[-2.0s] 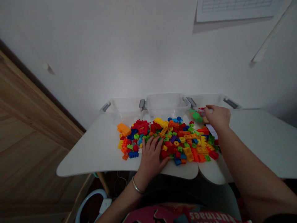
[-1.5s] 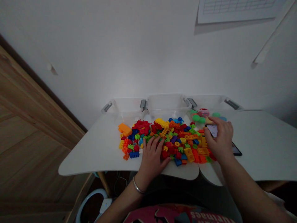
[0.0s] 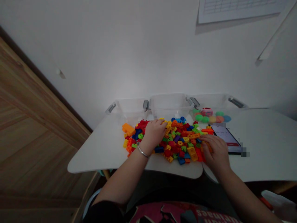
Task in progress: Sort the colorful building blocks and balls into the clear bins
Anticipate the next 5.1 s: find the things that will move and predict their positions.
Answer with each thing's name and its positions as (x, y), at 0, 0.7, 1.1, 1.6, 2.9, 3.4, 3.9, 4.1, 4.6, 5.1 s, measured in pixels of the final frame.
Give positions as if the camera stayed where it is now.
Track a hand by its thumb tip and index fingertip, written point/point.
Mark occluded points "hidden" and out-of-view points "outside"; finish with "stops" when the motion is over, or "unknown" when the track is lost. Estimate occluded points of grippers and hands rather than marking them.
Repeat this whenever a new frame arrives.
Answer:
chunky yellow block: (166, 124) (164, 113) (137, 102) (140, 108) (141, 117) stops
large red building piece: (142, 126) (142, 126) (142, 126) (142, 126) (142, 126) (142, 126) (144, 125) (144, 125) (139, 110) (130, 103)
left hand: (165, 128)/(167, 124) (160, 119)/(161, 117) (139, 106)/(137, 105) (142, 112)/(140, 111) (138, 130)/(138, 124) (138, 128)/(138, 124) (138, 129)/(138, 120) (139, 128)/(141, 123) (138, 119)/(133, 115) (129, 109)/(124, 105)

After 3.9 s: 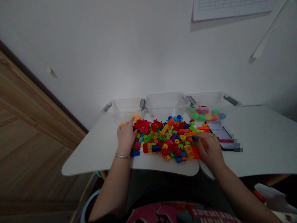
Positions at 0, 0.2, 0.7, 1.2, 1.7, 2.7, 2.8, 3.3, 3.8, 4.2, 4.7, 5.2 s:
large red building piece: (141, 125) (141, 125) (134, 110) (126, 103) (130, 117) stops
slim red building piece: hidden hidden hidden (141, 122) (141, 122) (141, 122) (141, 122) (141, 122) (140, 120) (129, 105) (134, 107) (138, 115)
left hand: (135, 129)/(135, 120) (136, 128)/(138, 123) (135, 119)/(130, 115) (125, 109)/(120, 104) (127, 112)/(128, 113) (138, 129)/(137, 125) (139, 127)/(139, 123) (139, 126)/(139, 121) (138, 124)/(138, 120) (129, 111)/(124, 108) (131, 108)/(130, 105) (134, 110)/(135, 113)

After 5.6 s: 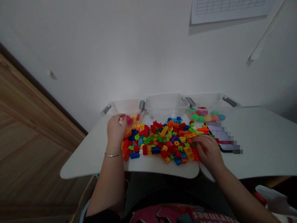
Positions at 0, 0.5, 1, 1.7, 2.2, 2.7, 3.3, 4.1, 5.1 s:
large orange block: (128, 133) (124, 129) (123, 130) (140, 112) (153, 100) (156, 108) (160, 113) stops
left hand: (125, 118)/(125, 115) (130, 131)/(125, 125) (128, 132)/(126, 129) unknown

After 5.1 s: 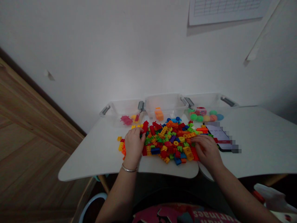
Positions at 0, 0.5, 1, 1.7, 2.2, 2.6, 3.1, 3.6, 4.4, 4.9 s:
long red studded block: (145, 127) (137, 112) (129, 106) (132, 119) stops
left hand: (144, 134)/(144, 133) (132, 119)/(132, 118) (127, 112)/(126, 111) (132, 115)/(133, 113) (140, 119)/(142, 114) (154, 128)/(155, 126) (153, 127)/(151, 127) (153, 127)/(150, 128) (156, 127)/(159, 123) (158, 127)/(161, 127)

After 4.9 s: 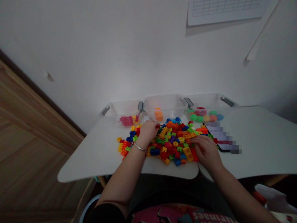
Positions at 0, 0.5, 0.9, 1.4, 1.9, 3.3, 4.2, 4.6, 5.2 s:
small red pronged piece: (157, 126) (157, 122) (130, 107) (129, 108) (135, 121) stops
green block with yellow wheels: (148, 141) (148, 141) (148, 141) (148, 141) (148, 141) (149, 139) (138, 123) (125, 112) (131, 112)
left hand: (157, 128)/(160, 127) (152, 121)/(155, 116) (128, 111)/(125, 105) (125, 111)/(124, 109) (132, 112)/(134, 113) (148, 138)/(149, 134) (137, 124)/(137, 119) (123, 113)/(117, 104) (130, 113)/(128, 112)

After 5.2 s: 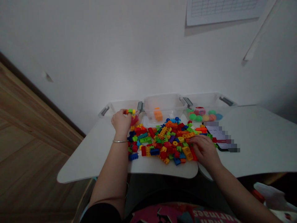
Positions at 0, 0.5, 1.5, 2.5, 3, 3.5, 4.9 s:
long yellow-orange block: (163, 132) (163, 132) (164, 131) (158, 129) (131, 112) (126, 110) (128, 121)
left hand: (130, 113)/(128, 112) (132, 114)/(129, 109) (161, 138)/(163, 131) (153, 134)/(159, 130) (129, 117)/(127, 114) (126, 114)/(125, 111) (172, 134)/(177, 128)

